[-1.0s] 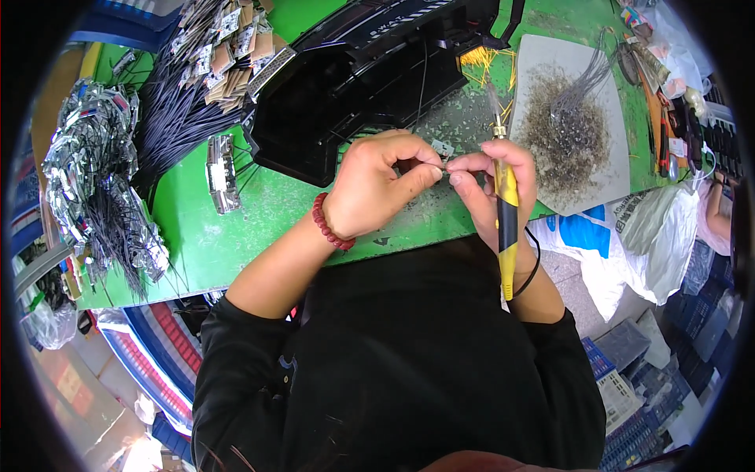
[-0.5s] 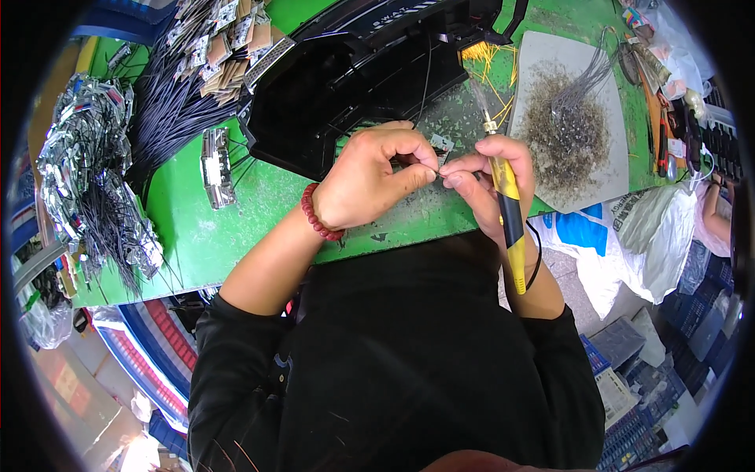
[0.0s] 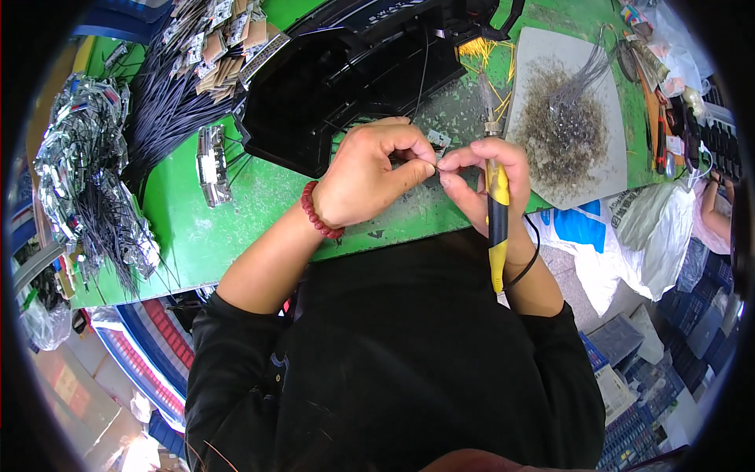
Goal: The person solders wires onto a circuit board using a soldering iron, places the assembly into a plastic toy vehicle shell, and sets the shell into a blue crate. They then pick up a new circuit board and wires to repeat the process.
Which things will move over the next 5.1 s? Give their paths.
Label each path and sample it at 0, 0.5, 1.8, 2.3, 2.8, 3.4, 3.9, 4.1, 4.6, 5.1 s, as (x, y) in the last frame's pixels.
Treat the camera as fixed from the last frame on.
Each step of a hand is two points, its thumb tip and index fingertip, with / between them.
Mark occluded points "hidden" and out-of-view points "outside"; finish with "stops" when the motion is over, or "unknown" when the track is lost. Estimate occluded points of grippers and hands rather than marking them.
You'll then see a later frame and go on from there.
yellow and black soldering iron: (497, 185) (498, 185) (526, 205) (524, 208) (526, 208) (522, 212) (668, 202) (705, 169) (673, 95) (727, 157)
small white circuit board: (439, 139) (439, 139) (439, 139) (439, 139) (439, 139) (439, 139) (439, 139) (439, 139) (439, 139) (429, 154)
thin black wire: (421, 87) (418, 86) (429, 94) (430, 94) (431, 94) (427, 94) (401, 92) (403, 91) (388, 84) hidden
right hand: (441, 178)/(470, 144) (443, 174)/(467, 139) (492, 203)/(504, 188) (496, 206)/(511, 190) (494, 206)/(508, 189) (493, 209)/(507, 193) (644, 167)/(645, 171) (693, 136)/(691, 139) (647, 55)/(631, 62) (459, 176)/(461, 143)

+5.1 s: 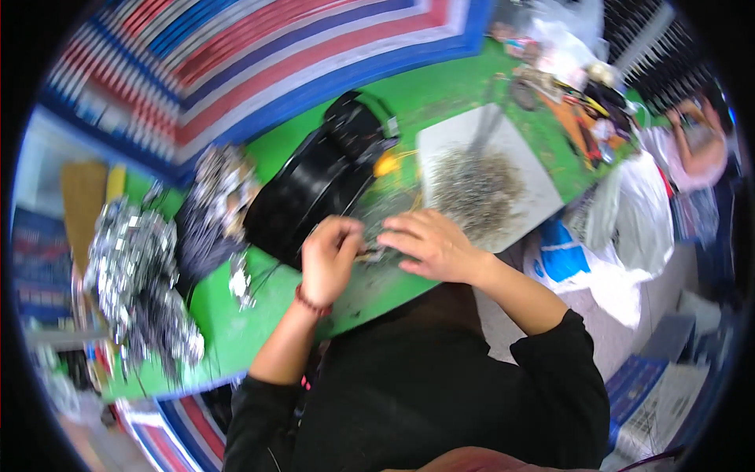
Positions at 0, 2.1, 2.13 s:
black plastic toy vehicle shell: (321, 179) (344, 181) (342, 182)
chrome toy grille with wires: (241, 280) (302, 127) (303, 128)
left hand: (353, 233)/(357, 232) (295, 186)/(279, 186) (301, 184)/(282, 187)
right hand: (402, 262)/(386, 239) (378, 254)/(380, 248) (376, 261)/(381, 251)

